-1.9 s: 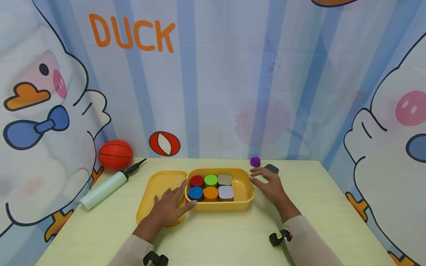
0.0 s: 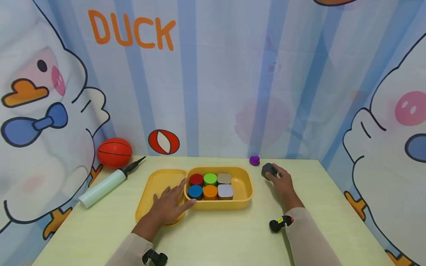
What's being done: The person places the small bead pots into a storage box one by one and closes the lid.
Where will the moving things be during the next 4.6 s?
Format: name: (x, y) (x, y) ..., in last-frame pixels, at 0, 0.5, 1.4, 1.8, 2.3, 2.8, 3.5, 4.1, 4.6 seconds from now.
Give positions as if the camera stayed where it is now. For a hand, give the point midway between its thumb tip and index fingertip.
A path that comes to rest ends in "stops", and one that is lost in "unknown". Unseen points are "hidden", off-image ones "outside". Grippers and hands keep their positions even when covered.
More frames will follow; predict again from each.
black square bead pot: (269, 171) (269, 170) (267, 170) (262, 171) (252, 171) (245, 176) (242, 180) (240, 183) (239, 186)
right hand: (265, 166) (265, 166) (266, 165) (261, 167) (253, 169) (245, 173) (241, 177) (238, 179) (238, 180)

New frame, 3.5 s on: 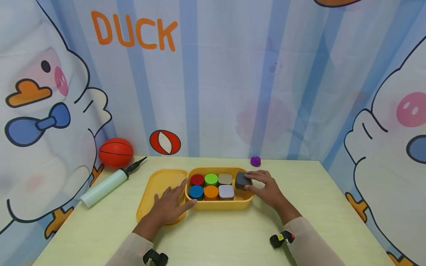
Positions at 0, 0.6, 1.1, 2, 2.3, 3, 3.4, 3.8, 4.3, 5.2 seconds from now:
right hand: (242, 178) (239, 180) (239, 181) (238, 182) (238, 181) (230, 176) (217, 178) (198, 185) (178, 198) (169, 217)

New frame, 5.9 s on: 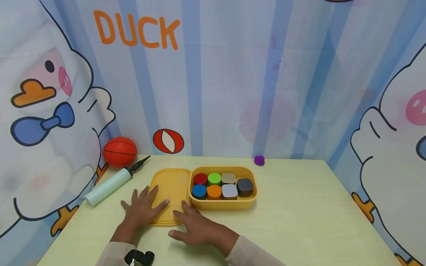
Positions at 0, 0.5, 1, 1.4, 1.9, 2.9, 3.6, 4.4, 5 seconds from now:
yellow storage box lid: (168, 195) (168, 195) (163, 186) (159, 176) (174, 167) (206, 163) (214, 156) (216, 159) (219, 168)
left hand: (166, 188) (165, 186) (155, 178) (152, 171) (165, 165) (195, 161) (188, 154) (191, 160) (196, 167)
right hand: (174, 214) (171, 214) (169, 207) (172, 203) (191, 193) (225, 142) (240, 151) (242, 151) (243, 166)

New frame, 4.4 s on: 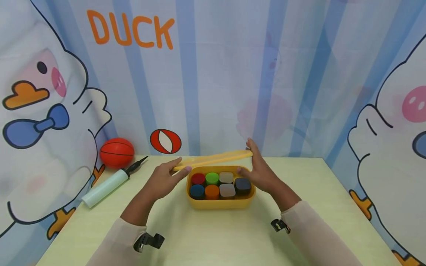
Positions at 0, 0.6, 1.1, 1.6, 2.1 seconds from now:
yellow storage box lid: (213, 159) (217, 168) (220, 171) (222, 177) (221, 181)
left hand: (188, 160) (193, 167) (197, 171) (200, 178) (201, 183)
right hand: (239, 150) (240, 165) (241, 170) (240, 175) (240, 179)

